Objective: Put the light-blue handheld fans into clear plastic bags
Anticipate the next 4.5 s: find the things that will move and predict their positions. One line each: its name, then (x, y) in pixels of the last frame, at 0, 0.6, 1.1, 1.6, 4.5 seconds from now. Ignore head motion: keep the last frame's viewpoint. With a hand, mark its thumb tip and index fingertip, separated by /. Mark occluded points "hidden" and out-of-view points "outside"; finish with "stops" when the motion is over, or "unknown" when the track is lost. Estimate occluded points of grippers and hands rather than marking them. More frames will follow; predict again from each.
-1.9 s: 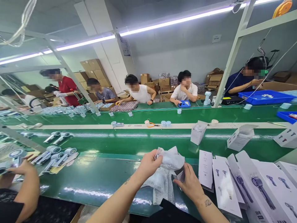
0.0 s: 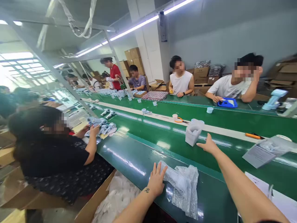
light-blue fan in bubble bag: (175, 178) (177, 181) (187, 167) (218, 185) hidden
white product box: (258, 185) (253, 196) (215, 193) (213, 208) (168, 142)
left hand: (161, 188)/(166, 168) (165, 182)/(168, 176) (174, 173)/(176, 162) (201, 189)/(205, 189) (121, 213)/(121, 213)
right hand: (198, 145)/(204, 135) (244, 221)/(233, 214) (222, 173)/(217, 177) (213, 185)/(205, 174) (143, 210)/(148, 204)

